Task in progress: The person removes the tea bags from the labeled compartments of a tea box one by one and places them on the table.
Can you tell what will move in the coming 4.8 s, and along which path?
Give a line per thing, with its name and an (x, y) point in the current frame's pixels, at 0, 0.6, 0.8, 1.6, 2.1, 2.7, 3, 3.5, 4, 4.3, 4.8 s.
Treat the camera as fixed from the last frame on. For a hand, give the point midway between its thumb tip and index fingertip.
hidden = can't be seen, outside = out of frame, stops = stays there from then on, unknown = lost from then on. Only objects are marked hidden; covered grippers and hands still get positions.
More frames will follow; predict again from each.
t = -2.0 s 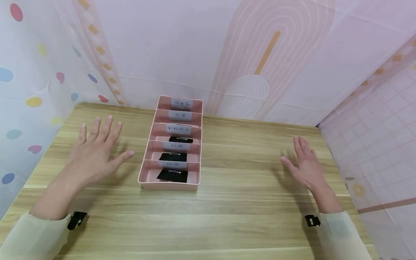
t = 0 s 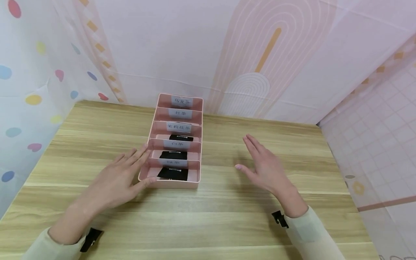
black tea bag with green label: (174, 174) (174, 174) (174, 174) (174, 174) (169, 174) (169, 175) (169, 175) (168, 178) (172, 175) (176, 173) (183, 163)
right hand: (230, 150) (212, 153) (204, 155) (172, 169) (163, 179) (166, 182) (166, 182) (166, 181) (169, 175) (172, 170) (179, 158)

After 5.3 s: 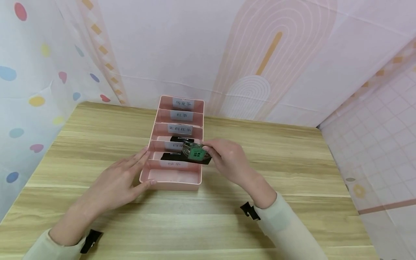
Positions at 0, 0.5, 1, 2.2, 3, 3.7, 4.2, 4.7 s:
black tea bag with green label: (196, 153) (209, 144) (219, 140) (223, 149) stops
right hand: (193, 147) (207, 138) (216, 134) (218, 140) (217, 142) (218, 140) (223, 136) (226, 134)

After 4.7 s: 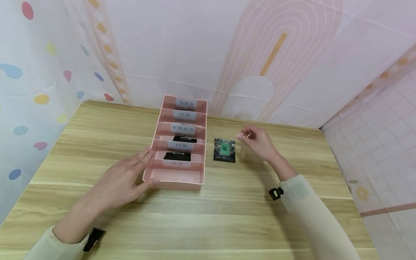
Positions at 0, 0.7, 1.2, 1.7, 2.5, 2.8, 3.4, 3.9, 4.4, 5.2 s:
right hand: (229, 134) (226, 139) (218, 141) (203, 147) (180, 157) (171, 157) stops

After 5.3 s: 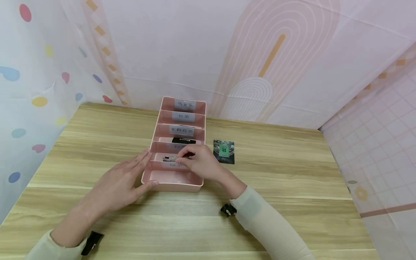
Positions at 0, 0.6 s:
right hand: (169, 160) (173, 151)

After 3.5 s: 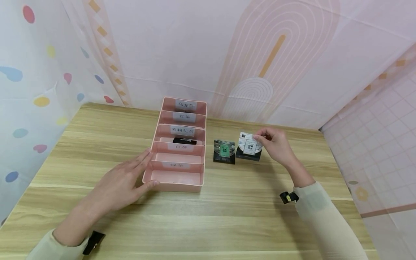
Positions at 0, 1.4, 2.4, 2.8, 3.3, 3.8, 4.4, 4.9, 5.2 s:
black tea bag with white label: (250, 147) (249, 153) stops
right hand: (244, 137) (243, 143) (240, 145) (240, 145) (243, 142) (244, 136) (241, 133) (236, 132) (232, 132)

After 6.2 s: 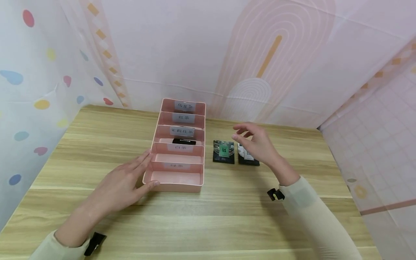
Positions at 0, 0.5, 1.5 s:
right hand: (223, 133) (215, 133) (194, 136)

